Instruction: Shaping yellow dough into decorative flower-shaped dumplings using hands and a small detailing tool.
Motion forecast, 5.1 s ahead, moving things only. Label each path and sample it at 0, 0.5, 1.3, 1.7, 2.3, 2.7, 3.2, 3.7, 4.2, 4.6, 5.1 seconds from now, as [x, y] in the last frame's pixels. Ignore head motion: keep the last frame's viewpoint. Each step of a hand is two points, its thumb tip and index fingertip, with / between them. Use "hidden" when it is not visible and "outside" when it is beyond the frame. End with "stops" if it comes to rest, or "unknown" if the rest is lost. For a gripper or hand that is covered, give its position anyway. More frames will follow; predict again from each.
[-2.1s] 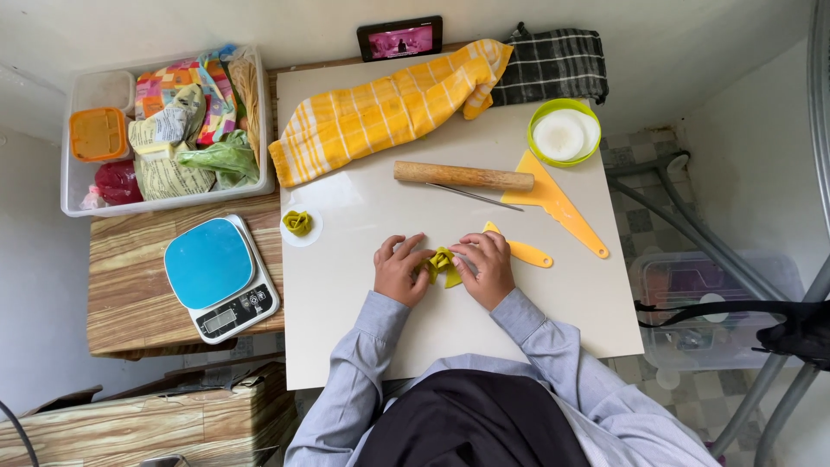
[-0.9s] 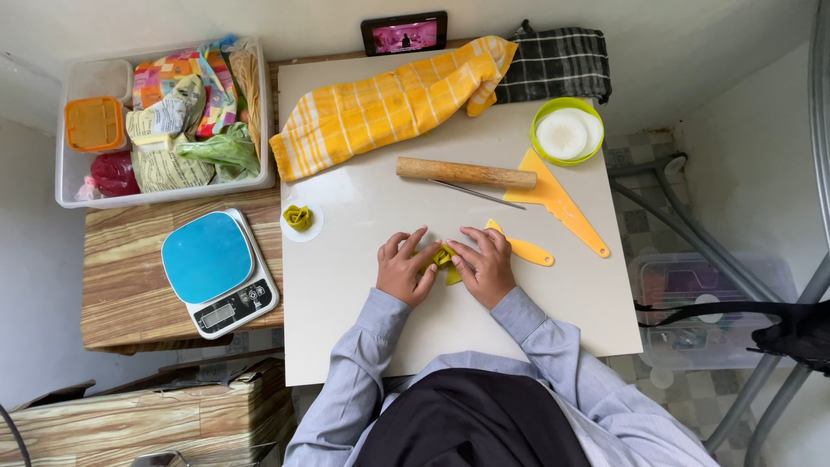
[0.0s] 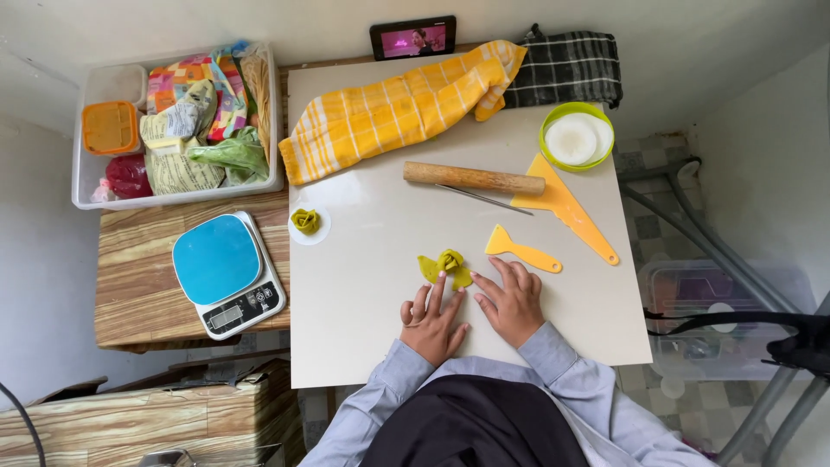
thin metal rod: [485, 200] [485, 200] [485, 200] [484, 200] [474, 212] [486, 264] [487, 270] [478, 271] [477, 274] [479, 269] [480, 263]
small yellow scraper: [521, 250] [521, 250] [521, 250] [559, 272] [551, 262] stops
left hand: [466, 323]/[462, 291] [468, 324]/[460, 286] [467, 328]/[453, 288] [466, 328]/[451, 289] [464, 328]/[451, 293] [449, 317]/[435, 295] [452, 313]/[442, 302] [445, 297]/[437, 298] stops
right hand: [477, 295]/[472, 276] [474, 294]/[471, 272] [503, 254]/[508, 226] [496, 231]/[496, 213] [488, 219]/[491, 218] [499, 261]/[503, 258] [500, 259]/[506, 258] [494, 255]/[493, 251] [488, 263]/[488, 256] [476, 288]/[467, 262] [456, 281]/[462, 247]

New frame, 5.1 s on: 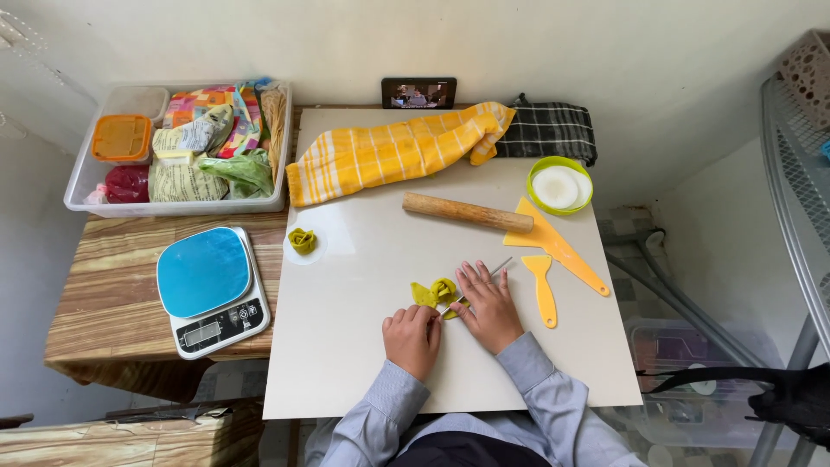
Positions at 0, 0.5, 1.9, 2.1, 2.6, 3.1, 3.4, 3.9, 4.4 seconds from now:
thin metal rod: [475, 285] [473, 293] [476, 294] [471, 290] [477, 295] [469, 286] [476, 293] [470, 287] [458, 290]
right hand: [450, 305]/[456, 273] [443, 306]/[472, 264] [444, 318]/[484, 269] [432, 304]/[474, 255] [442, 318]/[487, 266] [429, 304]/[475, 249] [444, 315]/[486, 263] [436, 310]/[478, 260] [424, 301]/[472, 247]

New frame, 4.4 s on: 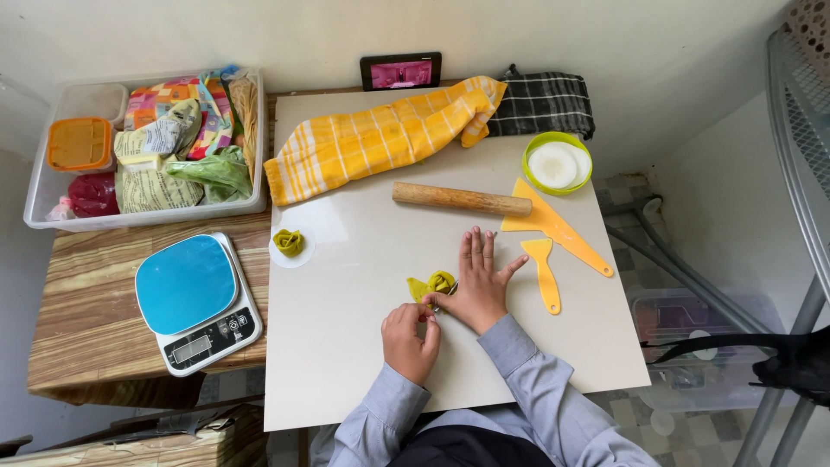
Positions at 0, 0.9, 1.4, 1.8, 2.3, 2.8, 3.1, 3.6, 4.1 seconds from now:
thin metal rod: [456, 287] [472, 291] [461, 279] [468, 287] [475, 295] [492, 288] [494, 282] [487, 276] [498, 273]
right hand: [422, 299]/[469, 238] [437, 317]/[483, 258] [424, 300]/[470, 243] [440, 314]/[483, 260] [431, 310]/[475, 251] [436, 310]/[482, 249] [441, 317]/[487, 251] [437, 316]/[478, 251] [467, 327]/[476, 279]

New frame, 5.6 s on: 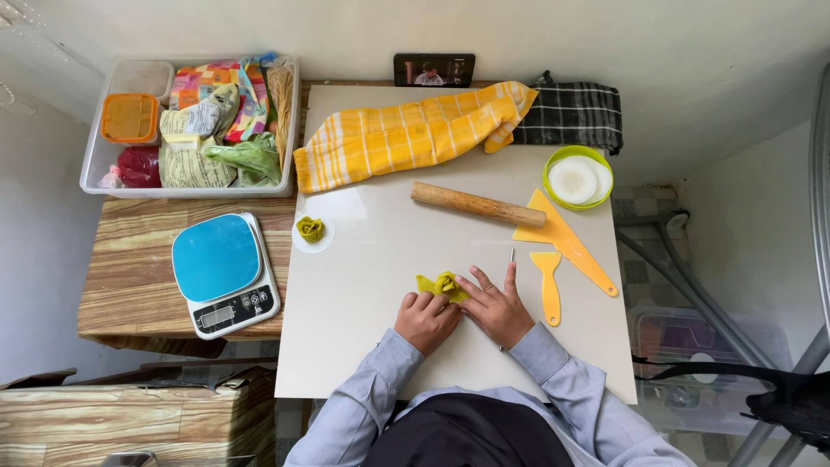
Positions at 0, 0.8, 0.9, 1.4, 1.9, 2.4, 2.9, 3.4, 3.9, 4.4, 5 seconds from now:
right hand: [457, 311]/[461, 304] [461, 305]/[461, 298] [462, 305]/[465, 297] [461, 302]/[463, 293] [459, 310]/[459, 288] [513, 362]/[543, 324] [520, 352]/[523, 337] [510, 333]/[494, 312] [458, 301]/[462, 294] [454, 303]/[459, 297] [462, 297]/[463, 295]

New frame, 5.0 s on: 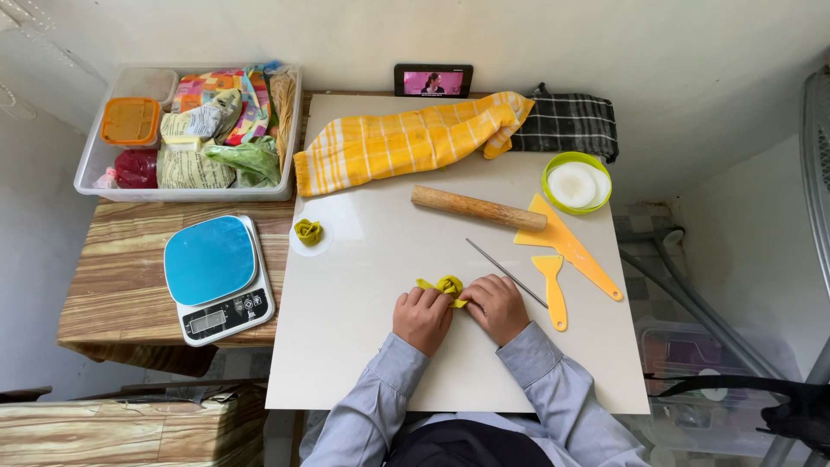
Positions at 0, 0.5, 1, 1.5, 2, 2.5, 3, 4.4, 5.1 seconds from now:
right hand: [463, 300]/[463, 298] [467, 297]/[465, 294] [470, 295]/[468, 291] [469, 284]/[470, 283] [468, 285]/[468, 283] [467, 292]/[463, 283] [468, 289]/[464, 287] [474, 278]/[461, 285] [477, 276]/[461, 289]

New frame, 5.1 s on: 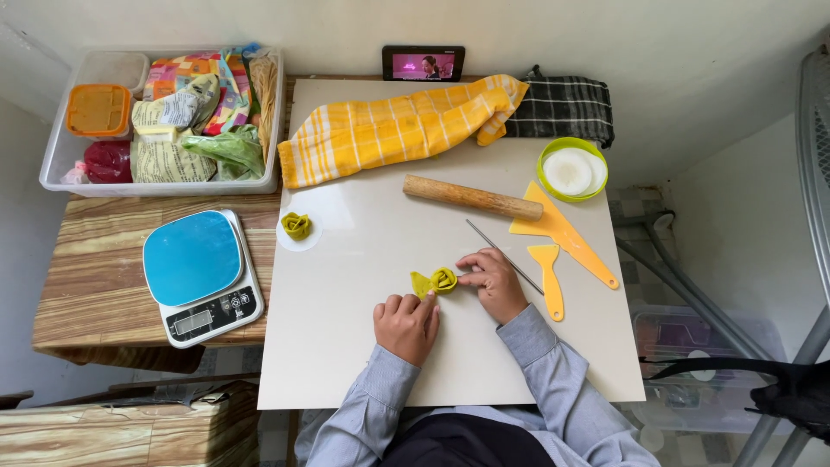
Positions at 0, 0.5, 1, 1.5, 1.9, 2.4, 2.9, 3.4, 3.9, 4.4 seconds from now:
thin metal rod: [504, 257] [504, 257] [504, 257] [504, 257] [504, 257] [504, 256] [506, 271] [441, 297] stops
left hand: [436, 304]/[431, 297] [441, 310]/[431, 294] [442, 314]/[429, 289] [451, 323]/[428, 283] [453, 319]/[428, 283] [453, 320]/[424, 280] [446, 315]/[419, 276] [409, 270]/[410, 262] [410, 272]/[409, 269] [404, 276]/[407, 271]
right hand: [472, 268]/[456, 281] [480, 268]/[458, 277] [479, 267]/[459, 273] [480, 266]/[459, 273] [481, 266]/[460, 272] [497, 270]/[502, 252] [513, 282]/[517, 280] [456, 308]/[456, 308] [448, 308]/[451, 307] [444, 315]/[447, 313]

